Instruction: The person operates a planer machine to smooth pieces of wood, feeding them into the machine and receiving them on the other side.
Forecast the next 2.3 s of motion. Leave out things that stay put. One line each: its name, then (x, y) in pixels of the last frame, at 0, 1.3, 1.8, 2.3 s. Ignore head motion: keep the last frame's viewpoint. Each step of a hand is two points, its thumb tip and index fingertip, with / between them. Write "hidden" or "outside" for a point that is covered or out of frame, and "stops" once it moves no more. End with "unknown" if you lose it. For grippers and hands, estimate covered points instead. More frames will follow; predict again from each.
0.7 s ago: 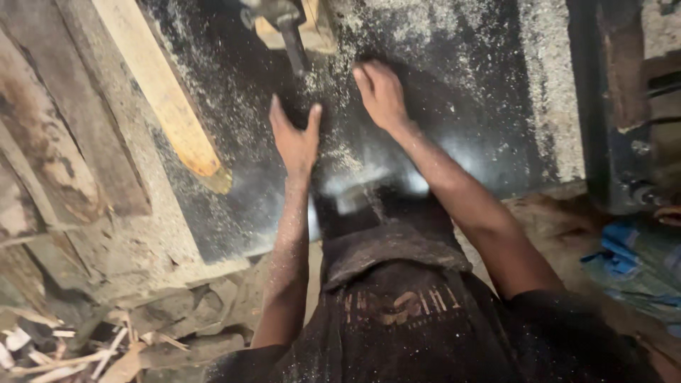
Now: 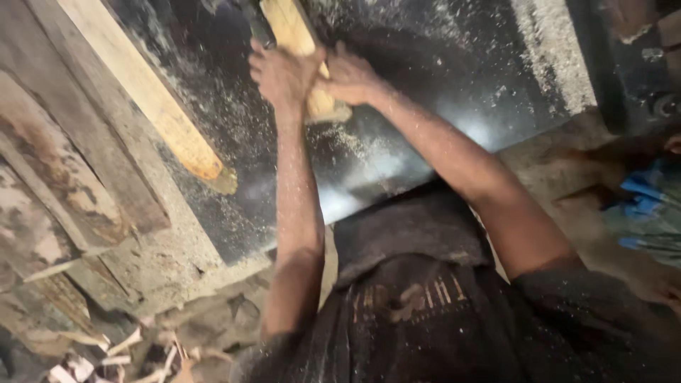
wide pale wooden plank: (316, 62) (398, 162) (467, 129) (503, 117)
pale wood piece with greenish edge: (298, 62) (308, 184) hidden hidden
left hand: (317, 52)/(248, 42) (322, 178)/(279, 160) (313, 190)/(285, 177) (309, 191)/(288, 178)
right hand: (308, 81)/(323, 49) (440, 240)/(457, 188) (462, 208)/(495, 170) (493, 183)/(518, 147)

